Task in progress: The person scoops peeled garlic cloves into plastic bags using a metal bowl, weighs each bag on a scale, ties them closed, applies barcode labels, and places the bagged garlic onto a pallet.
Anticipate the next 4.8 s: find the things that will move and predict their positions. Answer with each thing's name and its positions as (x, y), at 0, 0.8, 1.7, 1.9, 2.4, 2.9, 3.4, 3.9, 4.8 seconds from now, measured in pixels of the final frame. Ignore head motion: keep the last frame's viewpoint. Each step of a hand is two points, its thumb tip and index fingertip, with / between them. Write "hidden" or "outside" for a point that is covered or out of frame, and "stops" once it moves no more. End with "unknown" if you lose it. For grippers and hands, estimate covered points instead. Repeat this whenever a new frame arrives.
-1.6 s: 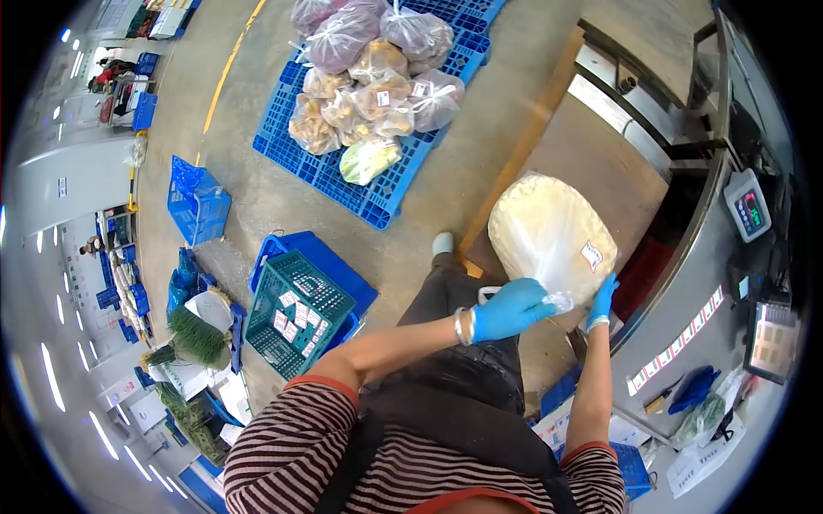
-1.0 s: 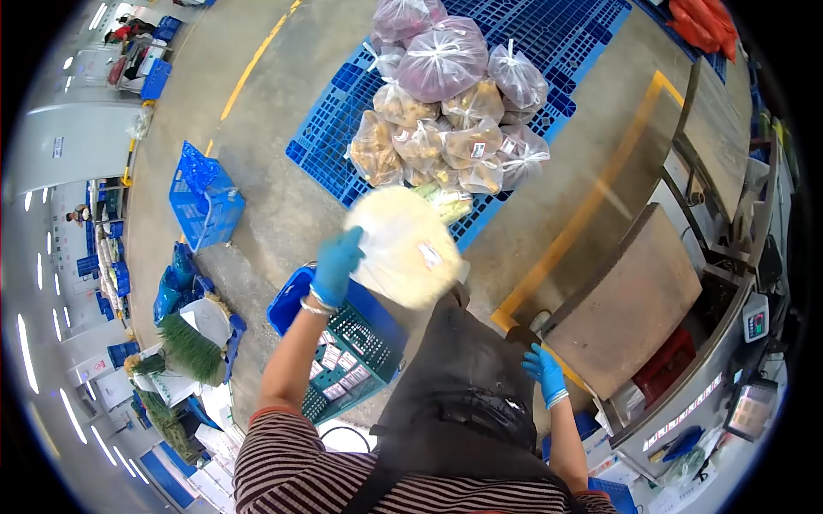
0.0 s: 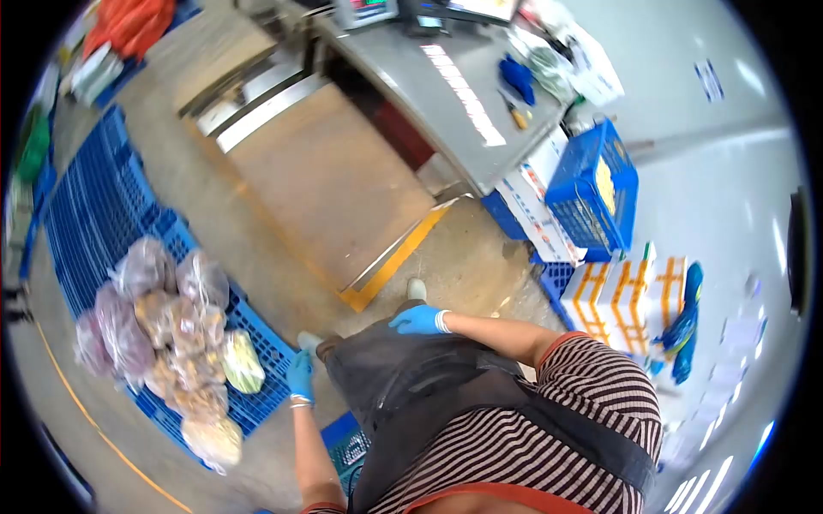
clear plastic bag for garlic: hidden hidden (479, 179) (477, 201) (591, 226) (597, 212) (625, 169) (631, 122) (628, 157)
left hand: (304, 356)/(308, 351) (457, 149)/(453, 167) (470, 153)/(460, 175) (466, 155)/(454, 176) (594, 227)/(588, 221) (573, 199)/(569, 196) (601, 153)/(609, 132) (636, 119)/(631, 113) (621, 150)/(616, 148)
right hand: (401, 331)/(392, 325) (524, 200)/(519, 196) (486, 180)/(481, 187) (499, 219)/(497, 224) (593, 232)/(589, 235) (622, 228)/(616, 222) (639, 165)/(635, 159) (584, 210)/(582, 216) (599, 188)/(595, 188)

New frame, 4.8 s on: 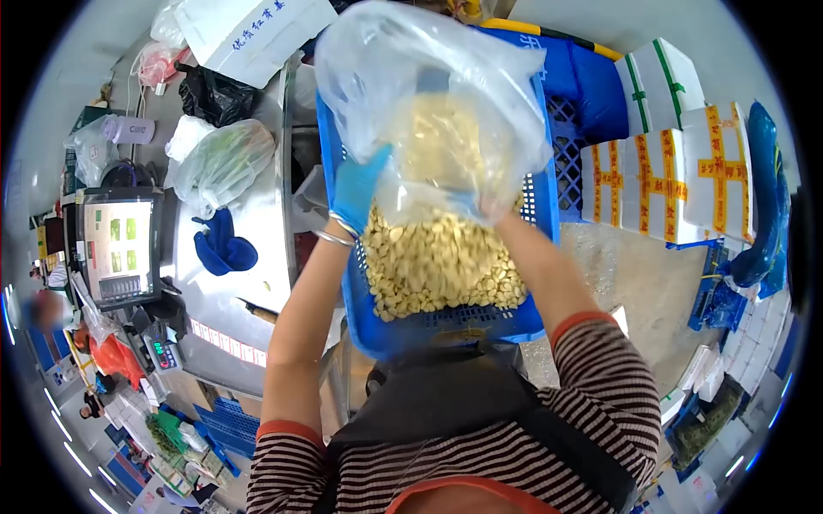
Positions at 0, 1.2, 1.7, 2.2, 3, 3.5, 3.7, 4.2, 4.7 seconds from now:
clear plastic bag for garlic: (431, 113) (412, 178) (403, 171) (363, 167) (382, 187) (362, 200) (367, 193) (382, 202) (373, 199)
small metal bowl: hidden (471, 226) (455, 199) (475, 187) (421, 166) (450, 231) (448, 251) (398, 155) (445, 239)
left hand: (385, 149)/(381, 142) (385, 226)/(363, 199) (386, 240)/(374, 226) (334, 203)/(343, 187) (394, 283)/(394, 256) (329, 251)/(334, 234) (333, 259)/(338, 250) (384, 267)/(388, 254) (340, 269)/(348, 261)
right hand: (462, 179)/(460, 171) (497, 230)/(487, 213) (471, 198)/(463, 192) (503, 206)/(497, 177) (437, 160)/(433, 143) (482, 236)/(477, 224) (464, 256)/(455, 251) (431, 151)/(421, 125) (462, 246)/(461, 242)

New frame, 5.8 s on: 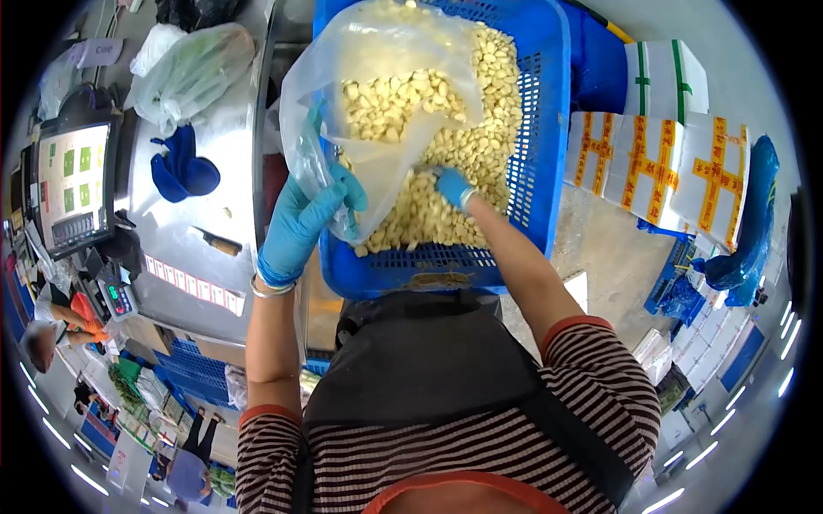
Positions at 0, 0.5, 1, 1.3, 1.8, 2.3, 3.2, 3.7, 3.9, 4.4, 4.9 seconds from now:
clear plastic bag for garlic: (383, 107) (387, 104) (385, 104) (383, 101) (395, 101) (390, 105) (382, 105) (382, 105) (385, 101) (377, 110) (403, 106)
small metal bowl: (427, 173) (435, 99) (457, 167) (408, 193) (411, 55) (429, 173) (465, 118) (401, 218) (431, 198) (489, 116) (441, 187)
left hand: (337, 190)/(346, 178) (368, 199)/(371, 182) (328, 175)/(345, 170) (325, 189)/(330, 171) (383, 154)/(399, 119) (324, 182)/(340, 162) (343, 177)/(356, 171) (326, 181)/(334, 174) (314, 180)/(319, 176) (348, 184)/(353, 134) (329, 247)/(343, 249)
right hand: (436, 180)/(431, 170) (461, 102)/(452, 82) (478, 176)/(476, 154) (420, 201)/(404, 181) (453, 67)/(439, 32) (439, 188)/(438, 176) (487, 132)/(484, 98) (419, 200)/(411, 199) (439, 177)/(423, 171) (502, 145)/(505, 100) (513, 113)/(510, 109)

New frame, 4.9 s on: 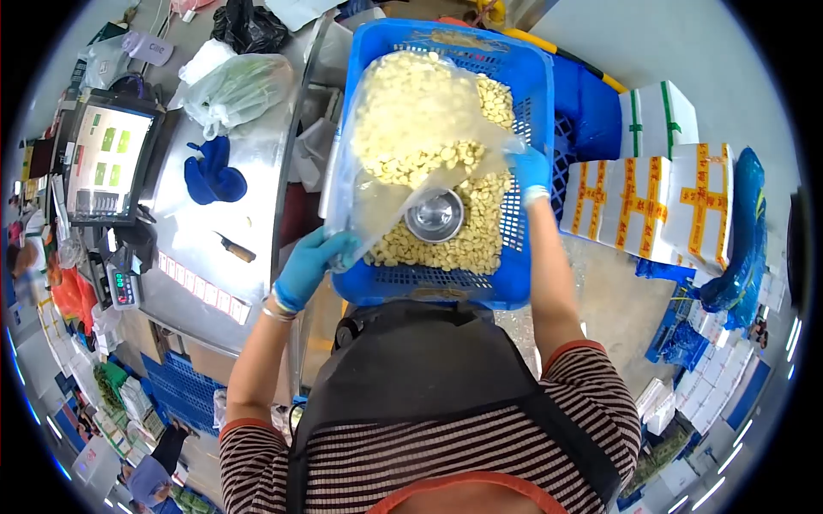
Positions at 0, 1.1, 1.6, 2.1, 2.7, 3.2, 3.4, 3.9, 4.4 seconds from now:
clear plastic bag for garlic: (414, 135) (478, 150) (203, 458) (208, 464) (227, 402) (234, 395) (230, 400) stops
left hand: (345, 236)/(356, 242) (350, 125)/(380, 153) unknown
right hand: (506, 149)/(504, 147) (675, 101)/(670, 132) unknown

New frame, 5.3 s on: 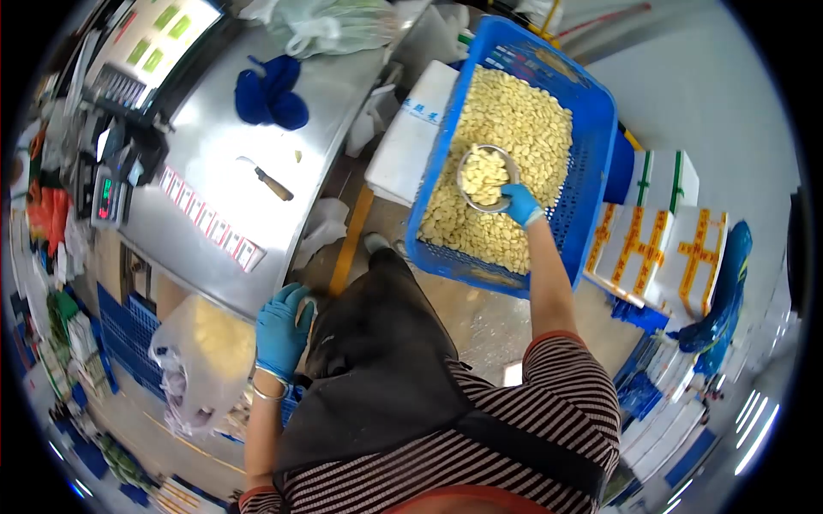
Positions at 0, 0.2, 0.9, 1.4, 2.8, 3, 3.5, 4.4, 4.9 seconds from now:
clear plastic bag for garlic: (203, 357) (203, 357) (190, 374) (192, 370) (194, 368) (195, 369) (192, 373) (187, 371) (195, 363)
small metal bowl: (487, 177) (490, 171) (206, 362) (214, 318) (302, 254) (361, 222) (199, 347) (202, 346) (463, 155)
left hand: (309, 305)/(304, 290) (264, 345)/(253, 328) (187, 426)/(181, 416) (187, 424)/(182, 414) (187, 420)/(187, 414) (186, 417)/(185, 410) (187, 422)/(184, 414) (185, 424)/(182, 415) (196, 428)/(194, 428)
right hand: (503, 188)/(500, 188) (511, 178)/(500, 173) (201, 360)/(205, 355) (206, 319)/(208, 312) (295, 300)/(290, 286) (356, 257)/(353, 232) (189, 356)/(185, 346) (191, 368)/(192, 367) (442, 201)/(443, 187)

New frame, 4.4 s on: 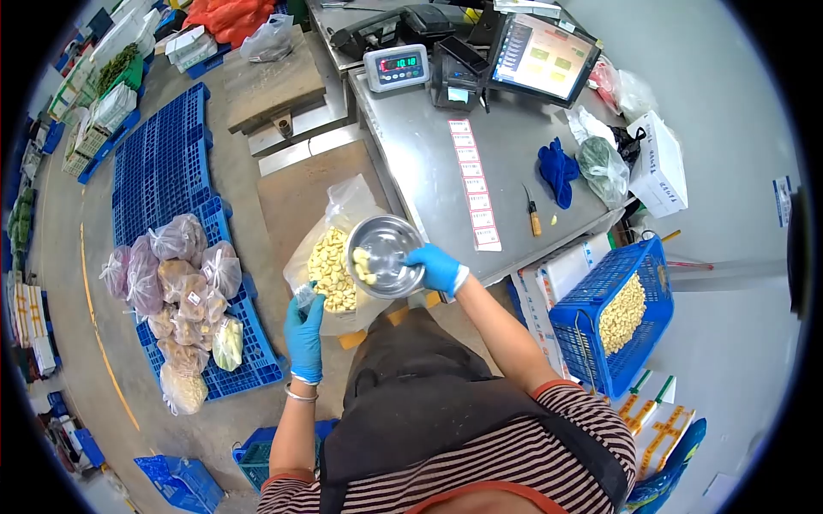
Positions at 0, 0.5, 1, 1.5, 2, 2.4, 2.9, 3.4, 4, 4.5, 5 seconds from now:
clear plastic bag for garlic: (337, 257) (348, 260) (348, 260) (329, 256) (344, 264) (330, 257) (348, 256) (352, 248) (364, 252) (394, 250) (475, 268)
small metal bowl: (385, 256) (631, 292) (610, 334) stops
left hand: (320, 301)/(313, 289) (307, 319)/(288, 316) (325, 310)/(296, 305) (252, 319)/(262, 313) (264, 327)/(273, 325) (296, 284)/(288, 247) (340, 308)/(337, 301) (330, 299)/(331, 299) (343, 308)/(343, 297) (352, 282)/(346, 276) (495, 293)/(507, 278)
right hand: (408, 262)/(399, 262) (632, 300)/(629, 296) (424, 239)/(439, 196) (435, 182)/(422, 187) (444, 201)/(450, 190) (337, 254)/(323, 250) (365, 216)/(365, 219) (374, 221)/(375, 227) (363, 233)/(361, 234) (379, 236)/(378, 226) (517, 293)/(511, 291)

